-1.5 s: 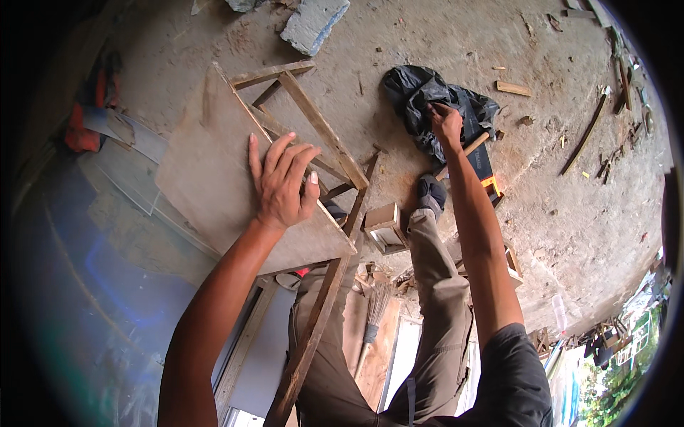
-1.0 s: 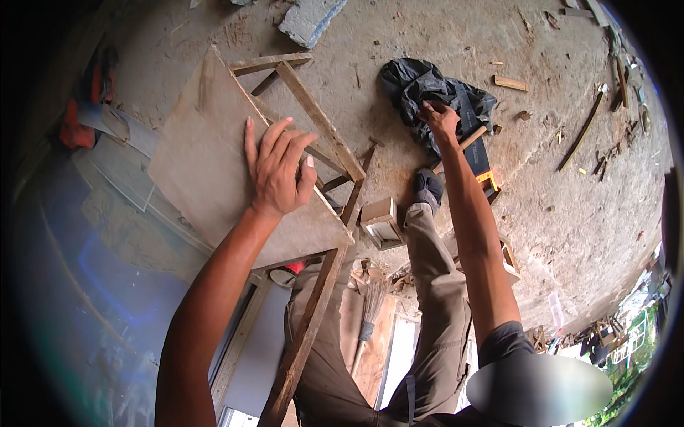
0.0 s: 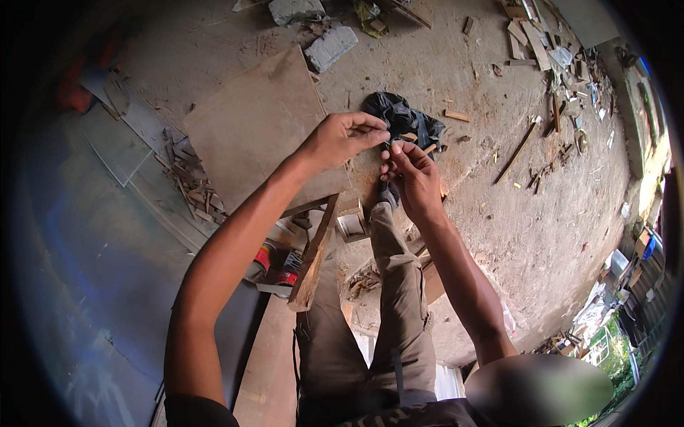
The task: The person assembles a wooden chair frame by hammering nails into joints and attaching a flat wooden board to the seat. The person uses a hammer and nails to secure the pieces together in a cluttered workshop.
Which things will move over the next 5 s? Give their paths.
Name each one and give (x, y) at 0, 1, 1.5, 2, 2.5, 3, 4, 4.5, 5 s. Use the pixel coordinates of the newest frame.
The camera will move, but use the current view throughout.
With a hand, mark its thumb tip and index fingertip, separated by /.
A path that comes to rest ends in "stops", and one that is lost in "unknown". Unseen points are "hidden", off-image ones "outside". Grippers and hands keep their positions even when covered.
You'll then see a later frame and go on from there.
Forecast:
square plywood seat board: (262, 133) (262, 133) (279, 136) (267, 155) (306, 150) (306, 154) (283, 136) (290, 153) (288, 160)
wooden chair frame: (318, 219) (318, 219) (291, 207) (280, 223) (265, 210) (272, 217) (202, 200) (218, 147) (338, 197)
left hand: (383, 136)/(383, 130) (137, 327)/(142, 310) (193, 243)/(200, 239) (154, 233)/(161, 235) (128, 178)/(137, 178) (239, 230)/(242, 226) (164, 183)/(170, 175) (290, 260)/(296, 255) (268, 251)/(273, 247)
right hand: (397, 148)/(389, 147) (291, 350)/(310, 301) (342, 193)/(349, 202) (320, 260)/(326, 258) (290, 264)/(291, 273) (378, 159)/(396, 146) (343, 147)/(350, 148) (330, 186)/(330, 192) (375, 161)/(381, 165)

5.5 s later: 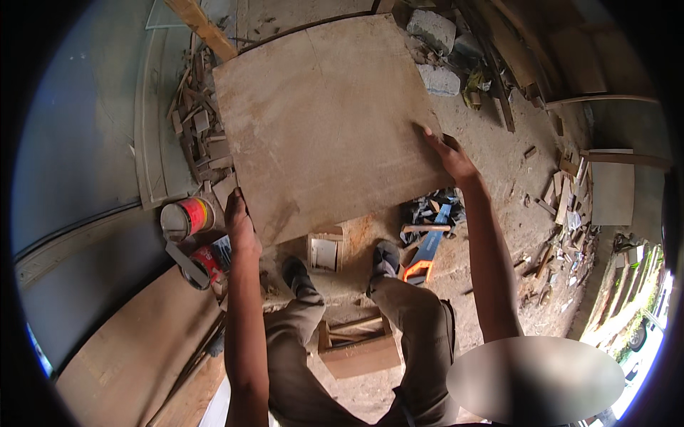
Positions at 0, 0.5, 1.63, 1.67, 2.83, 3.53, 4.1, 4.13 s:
square plywood seat board: (326, 128) (328, 167) (316, 142) (312, 146) (335, 193) (333, 190) (322, 166) (324, 162)
left hand: (232, 192)/(241, 184) (224, 187)/(233, 177) (228, 198)/(241, 189) (220, 202)/(233, 194) (380, 225)/(377, 218) (384, 214)/(376, 204) (293, 236)/(285, 225) (261, 239)/(254, 229)
right hand: (427, 131)/(432, 134) (480, 119)/(474, 102) (417, 180)/(425, 169) (409, 184)/(419, 172) (403, 255)/(414, 232) (398, 258)/(409, 234) (409, 225)/(414, 216) (409, 226)/(414, 218)

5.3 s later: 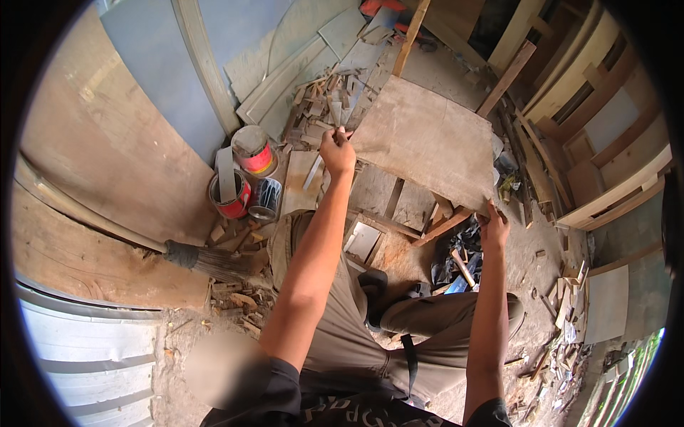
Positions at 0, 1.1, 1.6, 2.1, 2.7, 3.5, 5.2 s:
wooden-handled hammer: (462, 267) (462, 267) (462, 267) (462, 267) (462, 267) hidden (522, 240)
small metal nails: hidden hidden hidden hidden hidden (356, 176) (354, 123)
left hand: (342, 127)/(342, 131) (344, 130)/(340, 131) (343, 130)/(341, 129) (337, 125)/(337, 129) (324, 130)/(325, 131) (357, 185)/(352, 180) (362, 127)/(360, 123)
right hand: (492, 200)/(487, 201) (482, 201)/(489, 201) (480, 201)/(491, 206) (470, 206)/(483, 204) (478, 206)/(494, 208) (364, 180)/(359, 175) (520, 231)/(514, 237)

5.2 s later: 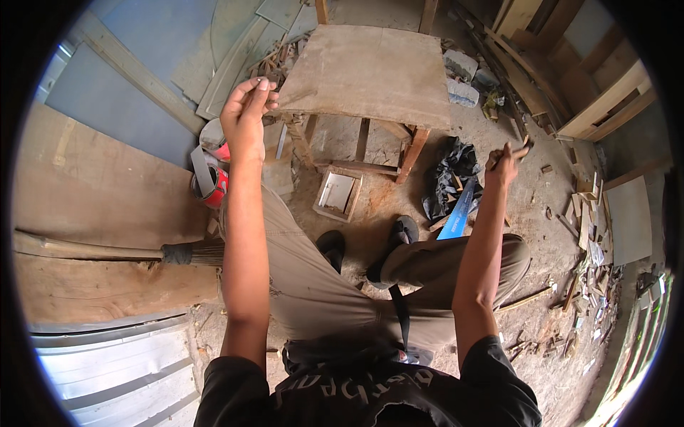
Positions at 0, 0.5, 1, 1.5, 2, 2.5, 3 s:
square plywood seat board: (367, 75) (367, 75) (335, 74) (366, 65) stops
wooden-handled hammer: (515, 153) (429, 83) (390, 76) (426, 93) (418, 120) stops
left hand: (270, 82)/(271, 79) (259, 110)/(263, 109) (280, 105)/(283, 107) (294, 111)/(294, 109) stops
right hand: (512, 144)/(507, 151) (428, 115)/(434, 117) (383, 100)/(389, 93) (399, 115)/(403, 97) (405, 121)/(385, 99) (413, 123)/(384, 102) (411, 123)/(385, 102)

